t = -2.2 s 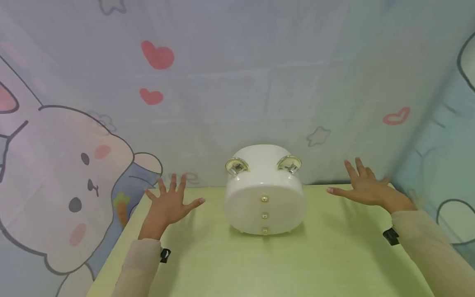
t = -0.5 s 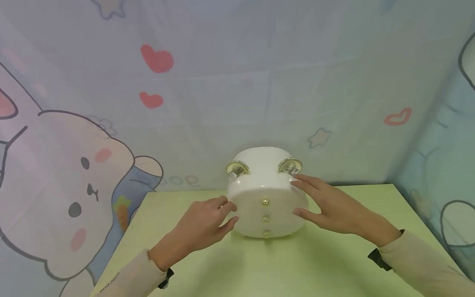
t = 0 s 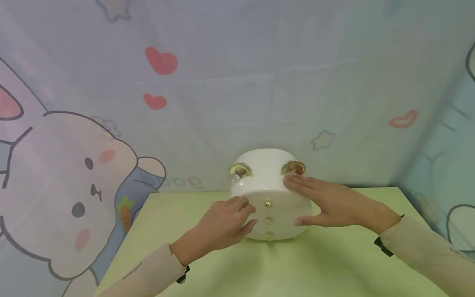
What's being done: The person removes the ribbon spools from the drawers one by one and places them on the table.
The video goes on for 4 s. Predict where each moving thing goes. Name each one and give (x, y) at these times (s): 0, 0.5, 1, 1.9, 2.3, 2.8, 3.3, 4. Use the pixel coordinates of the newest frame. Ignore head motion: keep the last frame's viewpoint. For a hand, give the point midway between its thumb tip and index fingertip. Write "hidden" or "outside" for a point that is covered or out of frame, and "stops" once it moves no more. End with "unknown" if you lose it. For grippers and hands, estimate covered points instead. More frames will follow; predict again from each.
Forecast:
white top drawer with gold knob: (269, 201) (269, 201) (269, 201) (270, 201) (270, 201) (269, 203) (269, 208) (272, 226)
left hand: (250, 214) (264, 210) (266, 205) (266, 202) (267, 200) (267, 200) (267, 209) (268, 228)

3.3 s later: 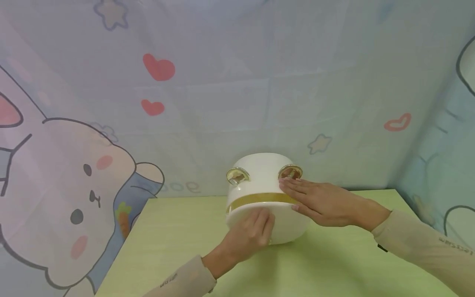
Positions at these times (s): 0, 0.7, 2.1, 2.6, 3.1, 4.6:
white top drawer with gold knob: (267, 212) (270, 230) (270, 250) stops
left hand: (265, 213) (266, 232) (270, 259) (269, 258) (267, 256) (265, 212)

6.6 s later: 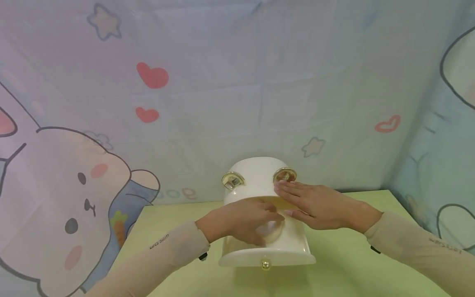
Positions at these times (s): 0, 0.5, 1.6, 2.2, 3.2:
cream ribbon spool: (268, 227) (267, 227) (263, 227) (252, 221) (213, 214)
left hand: (269, 227) (268, 229) (266, 228) (258, 221) (224, 211)

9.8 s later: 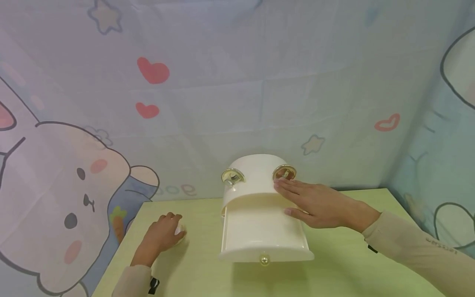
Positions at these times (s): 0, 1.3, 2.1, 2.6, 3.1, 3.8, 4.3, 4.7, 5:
left hand: (185, 220) (203, 223) (215, 231) (239, 260) (255, 261) (267, 269) (268, 265) stops

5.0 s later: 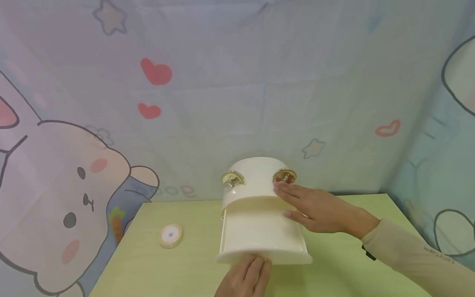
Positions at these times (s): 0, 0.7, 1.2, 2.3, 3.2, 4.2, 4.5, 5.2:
white top drawer with gold knob: (264, 251) (265, 239) (263, 228) (262, 216) (261, 207) stops
left hand: (268, 269) (262, 242) (262, 229) (259, 218) (259, 209) (259, 211) (259, 216) (263, 232)

